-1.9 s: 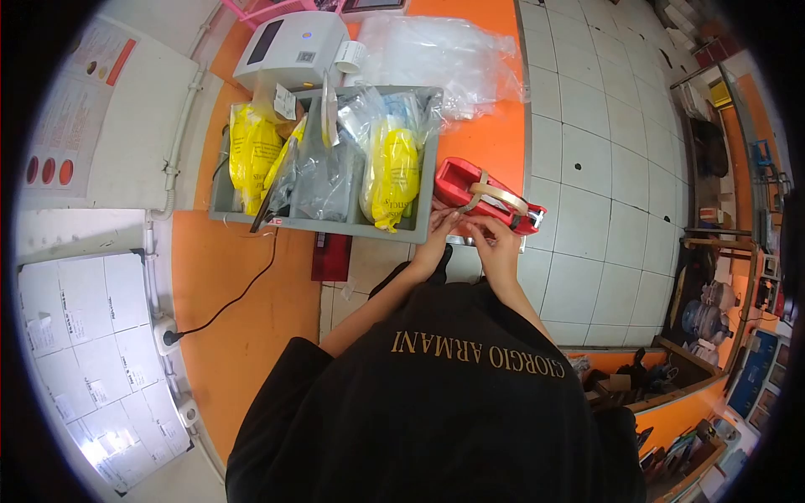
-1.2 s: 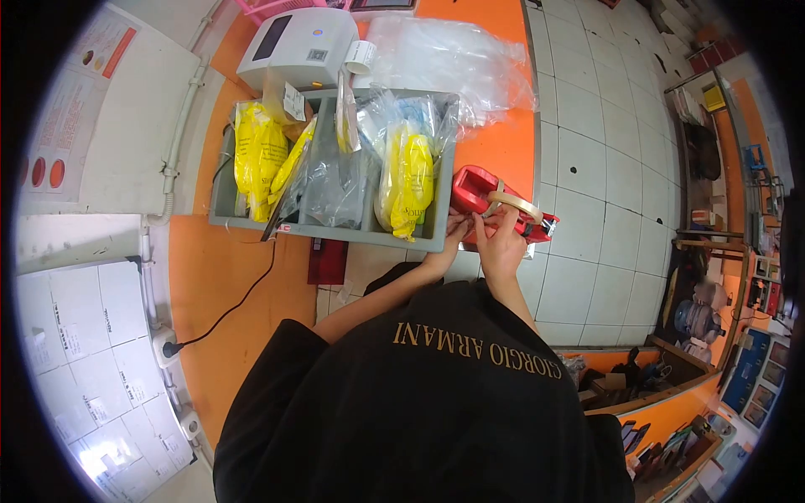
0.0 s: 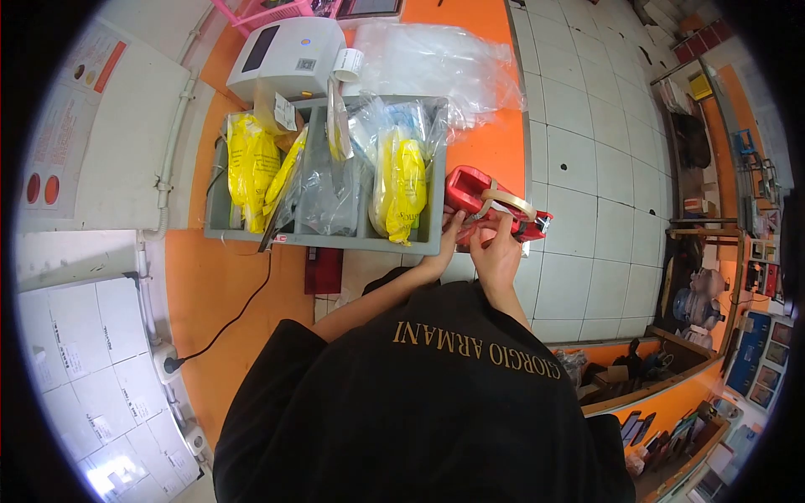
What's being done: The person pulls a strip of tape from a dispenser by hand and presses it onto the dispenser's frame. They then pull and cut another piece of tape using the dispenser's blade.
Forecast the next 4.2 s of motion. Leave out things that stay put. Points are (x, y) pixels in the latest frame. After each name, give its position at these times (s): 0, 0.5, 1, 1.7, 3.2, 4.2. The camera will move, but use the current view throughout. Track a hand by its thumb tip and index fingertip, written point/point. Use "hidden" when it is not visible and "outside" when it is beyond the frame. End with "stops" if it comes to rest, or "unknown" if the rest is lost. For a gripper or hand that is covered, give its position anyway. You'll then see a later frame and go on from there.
right hand: (476, 225)/(492, 212) (470, 229)/(475, 230) (477, 233)/(474, 233) (484, 243)/(479, 244) (478, 223)/(483, 217) (486, 233)/(492, 238)

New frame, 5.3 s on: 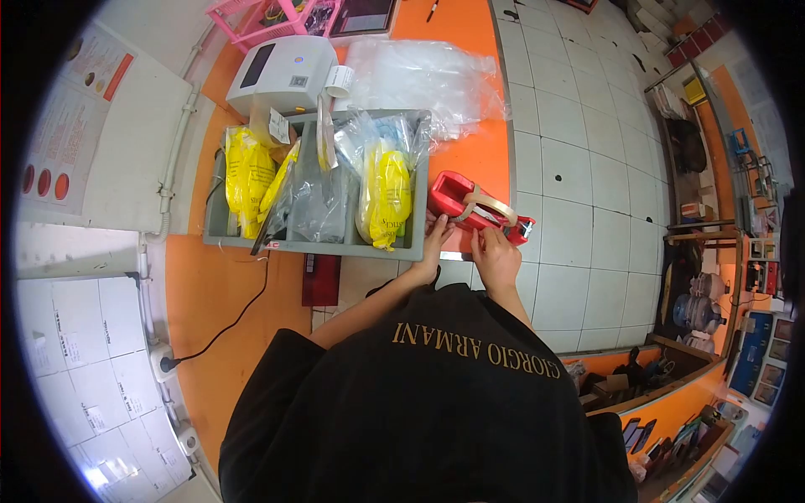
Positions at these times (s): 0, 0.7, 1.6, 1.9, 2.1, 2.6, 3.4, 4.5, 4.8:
left hand: (443, 213)/(438, 214) (442, 207)/(439, 210) (477, 236)/(471, 224) (489, 242)/(478, 227) (494, 246)/(483, 229) (485, 223)/(457, 207) (495, 240)/(481, 227) (479, 199)/(476, 160) (480, 206)/(477, 159)
right hand: (476, 229)/(483, 235) (488, 230)/(497, 235) (510, 240)/(529, 206) (510, 240)/(527, 206) (510, 240)/(528, 206) (511, 239)/(529, 208) (514, 236)/(527, 211) (515, 215)/(515, 215) (522, 218)/(520, 223)

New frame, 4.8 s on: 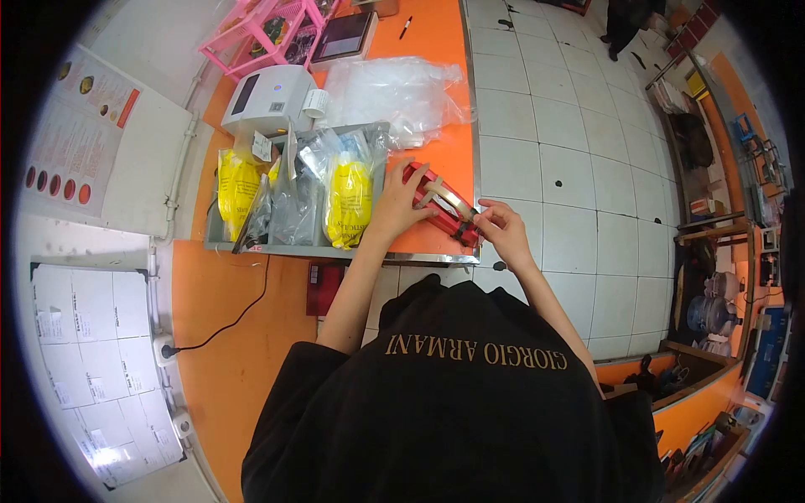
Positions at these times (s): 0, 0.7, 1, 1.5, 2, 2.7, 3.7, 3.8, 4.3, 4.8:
strip of clear tape: (475, 213) (484, 217) (486, 219) (493, 223) (492, 234) (492, 234) (493, 240) (491, 239) (485, 233) (486, 231)
right hand: (476, 215)/(476, 220) (492, 225)/(497, 235) (501, 231)/(506, 241) (502, 232)/(506, 242) (499, 234)/(501, 240) (496, 231)/(498, 236) (501, 241)/(506, 245) (500, 239)/(504, 243) (501, 236)/(492, 231) (485, 232)/(483, 232)

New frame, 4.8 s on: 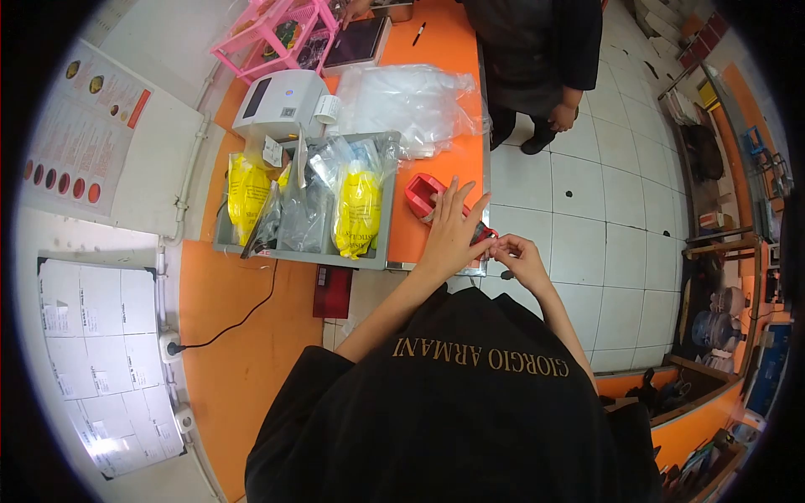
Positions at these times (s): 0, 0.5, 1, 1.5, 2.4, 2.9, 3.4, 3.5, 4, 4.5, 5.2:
strip of clear tape: (493, 245) (492, 245) (492, 245) (473, 259) (413, 219) (422, 219) (426, 218) (425, 216) hidden hidden hidden
left hand: (491, 239)/(488, 192) (488, 255)/(497, 232) (490, 256)/(496, 234) (455, 273)/(460, 252) (403, 216)/(405, 204) (413, 215)/(411, 209) (417, 210)/(414, 204) (416, 208)/(413, 203) (422, 207)/(433, 191) (425, 214)/(460, 170) (429, 217)/(465, 175)
right hand: (492, 246)/(490, 246) (494, 245)/(497, 243) (497, 245)/(498, 243) (490, 259)/(488, 252) (418, 223)/(433, 210) (429, 227)/(445, 217) (429, 222)/(445, 213) (427, 221)/(445, 207) (442, 226)/(450, 204) (432, 225)/(457, 176) (438, 226)/(461, 184)

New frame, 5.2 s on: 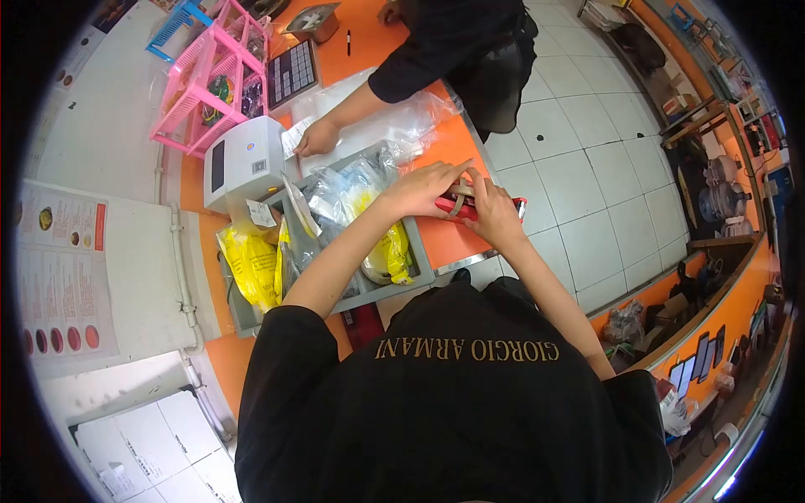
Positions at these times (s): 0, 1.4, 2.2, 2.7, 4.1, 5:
strip of clear tape: hidden hidden (507, 204) (519, 206) (519, 208) (521, 213)
left hand: (452, 212)/(471, 157) (467, 204)/(458, 158) (516, 224)/(498, 212) (515, 222)/(493, 213) (519, 209)/(496, 207) (510, 204)/(490, 199)
right hand: (462, 217)/(470, 167) (519, 193)/(520, 187) (506, 203)/(511, 203) (522, 203)/(525, 203) (522, 210)/(531, 209) (521, 211)/(532, 214)

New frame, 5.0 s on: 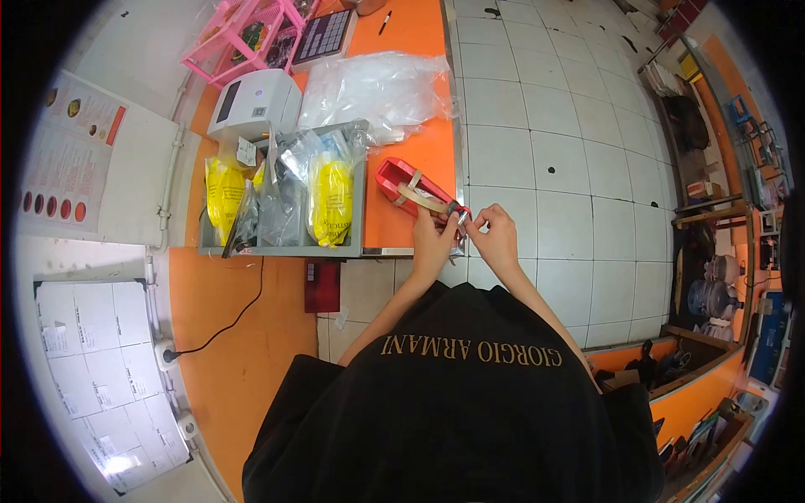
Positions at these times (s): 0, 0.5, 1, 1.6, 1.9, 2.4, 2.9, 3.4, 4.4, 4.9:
strip of clear tape: (467, 223) (494, 219) (496, 234) (437, 233) (407, 230) (397, 209) (396, 202) (396, 201) hidden hidden
left hand: (456, 210)/(440, 199) (453, 208)/(438, 197) (440, 190)/(433, 199) (429, 223)/(423, 212) (399, 232)/(402, 225) (390, 210)/(390, 204) (389, 198)/(390, 186) (391, 195)/(398, 176) stops
right hand: (467, 220)/(478, 227) (495, 216)/(505, 223) (494, 231)/(504, 238) (441, 235)/(449, 234) (411, 234)/(417, 230) (404, 217)/(407, 209) (403, 207)/(421, 195) stops

